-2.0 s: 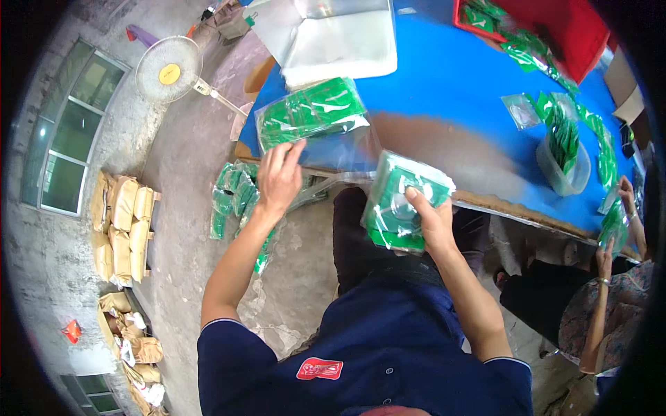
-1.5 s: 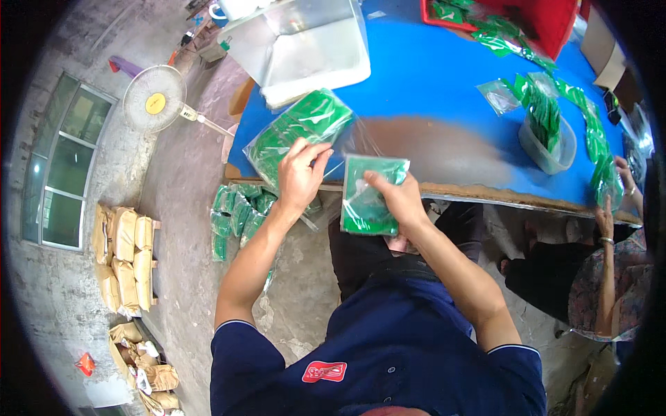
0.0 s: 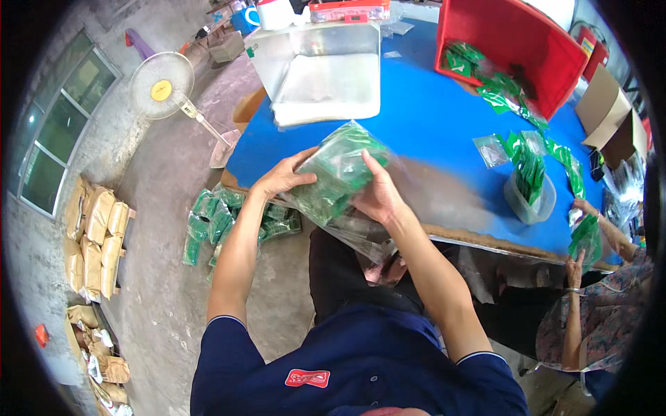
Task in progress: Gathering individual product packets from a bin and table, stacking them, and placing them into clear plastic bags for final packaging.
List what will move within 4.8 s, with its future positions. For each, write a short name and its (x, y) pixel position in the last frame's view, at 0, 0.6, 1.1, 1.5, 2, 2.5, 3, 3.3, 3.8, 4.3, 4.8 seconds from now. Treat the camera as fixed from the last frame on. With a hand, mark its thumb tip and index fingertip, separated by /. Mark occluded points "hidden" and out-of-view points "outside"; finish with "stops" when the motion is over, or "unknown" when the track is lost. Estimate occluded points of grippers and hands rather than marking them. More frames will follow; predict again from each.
clear plastic bag of green packets: (333, 179) (354, 184) (364, 180) (364, 176) (352, 184) (360, 186) (327, 153) stops
stack of green packets: (352, 161) (367, 156) hidden hidden hidden hidden hidden hidden hidden hidden hidden
stack of green packets: (529, 172) (529, 172) (529, 172) (529, 172) (529, 172) (528, 170) (466, 181) (434, 176) (440, 173) (432, 173) (431, 231)
left hand: (315, 177)/(317, 151) (341, 175)/(329, 144) (339, 184)/(335, 144) (340, 168)/(334, 137) (333, 154)/(328, 125) (360, 207)/(370, 158) (441, 203)/(413, 120) (425, 200)/(426, 154) (429, 202)/(427, 161) (398, 188)/(400, 168) (405, 201)/(416, 188)
right hand: (367, 149)/(345, 152) (379, 148)/(382, 162) (388, 140)/(396, 160) (381, 180)/(385, 189) (385, 191)/(386, 195) (529, 168)/(549, 173) (478, 168)/(476, 164) (422, 204)/(447, 162) (424, 211)/(450, 168) (410, 200)/(458, 171) (417, 241)/(442, 203)

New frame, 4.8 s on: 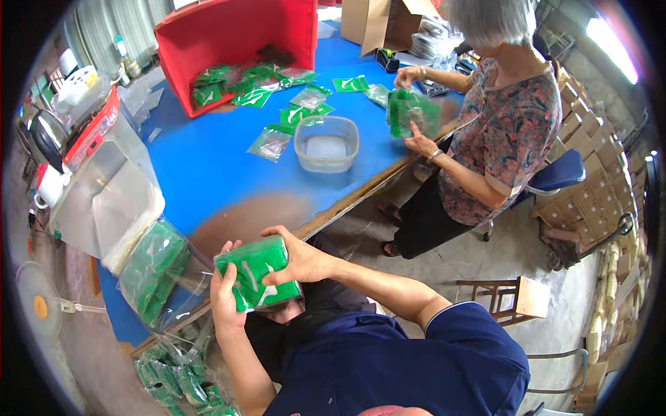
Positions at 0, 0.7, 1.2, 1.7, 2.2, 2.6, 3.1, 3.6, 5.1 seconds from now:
clear plastic bag of green packets: (158, 276) (158, 276) (158, 276) (163, 263) (160, 275) (153, 273) (163, 286) (177, 282) (200, 265)
stack of green packets: (257, 274) (229, 240) (260, 204) (253, 216) (211, 265) (189, 254) (203, 255) (173, 251) (184, 241)
left hand: (224, 266)/(231, 242) (203, 290)/(170, 272) (170, 314)/(157, 296) (172, 303)/(169, 297) (185, 280)/(182, 277) (180, 263)/(176, 262) (184, 239)/(182, 239) (215, 234)/(207, 229) (194, 292)/(167, 260)
right hand: (266, 281)/(264, 230) (248, 264)/(243, 202) (261, 226)/(267, 178) (270, 219)/(278, 173) (215, 254)/(214, 243) (188, 249)/(190, 239) (206, 239)/(206, 226) (196, 232)/(192, 233) (209, 268)/(214, 233)

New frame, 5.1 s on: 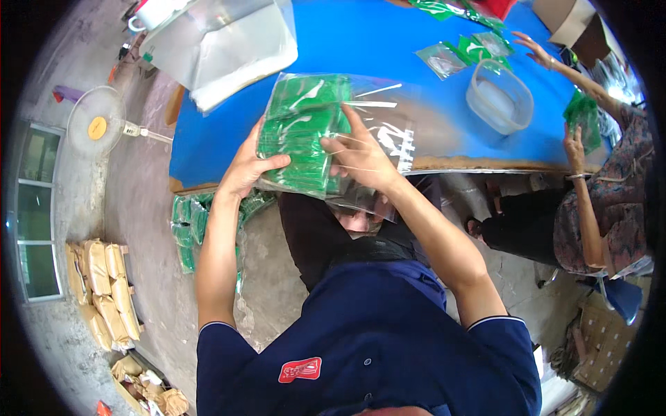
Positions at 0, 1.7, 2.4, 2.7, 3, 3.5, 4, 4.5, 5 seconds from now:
clear plastic bag of green packets: (312, 135) (323, 133) (320, 132) (323, 134) (327, 122) (326, 115) (331, 117) (326, 121) (325, 130)
left hand: (292, 160)/(276, 113) (296, 163)/(280, 110) (292, 167)/(284, 107) (293, 165)/(288, 104) (299, 145)/(293, 90) (306, 215)/(278, 196) (296, 226)/(286, 217) (273, 119)/(267, 106) (255, 187)/(256, 177)
right hand: (325, 144)/(347, 111) (364, 161)/(362, 157) (361, 111)/(361, 125) (349, 140)/(350, 156) (322, 177)/(319, 181) (310, 181)/(294, 166) (308, 221)/(305, 213) (396, 265)/(399, 255) (448, 188)/(448, 175)

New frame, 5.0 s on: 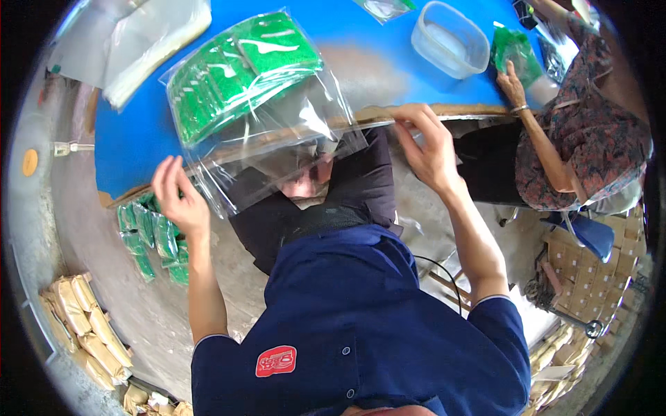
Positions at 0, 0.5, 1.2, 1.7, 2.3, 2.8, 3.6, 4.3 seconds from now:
clear plastic bag of green packets: (248, 88) (246, 75) (237, 49) (246, 73) (267, 102) (253, 112) (199, 242) hidden
left hand: (178, 170)/(177, 159) (181, 161)/(181, 153) (93, 79)/(103, 74) (126, 103)/(128, 105) (180, 134)/(185, 149) (201, 99)/(164, 103) (177, 238)/(203, 212) (117, 128)/(155, 99)
right hand: (398, 133)/(396, 119) (353, 77)/(349, 67) outside (338, 6)/(339, 24) (341, 81)/(349, 99) (276, 53)/(321, 19) (398, 54)/(419, 24) (358, 22)/outside

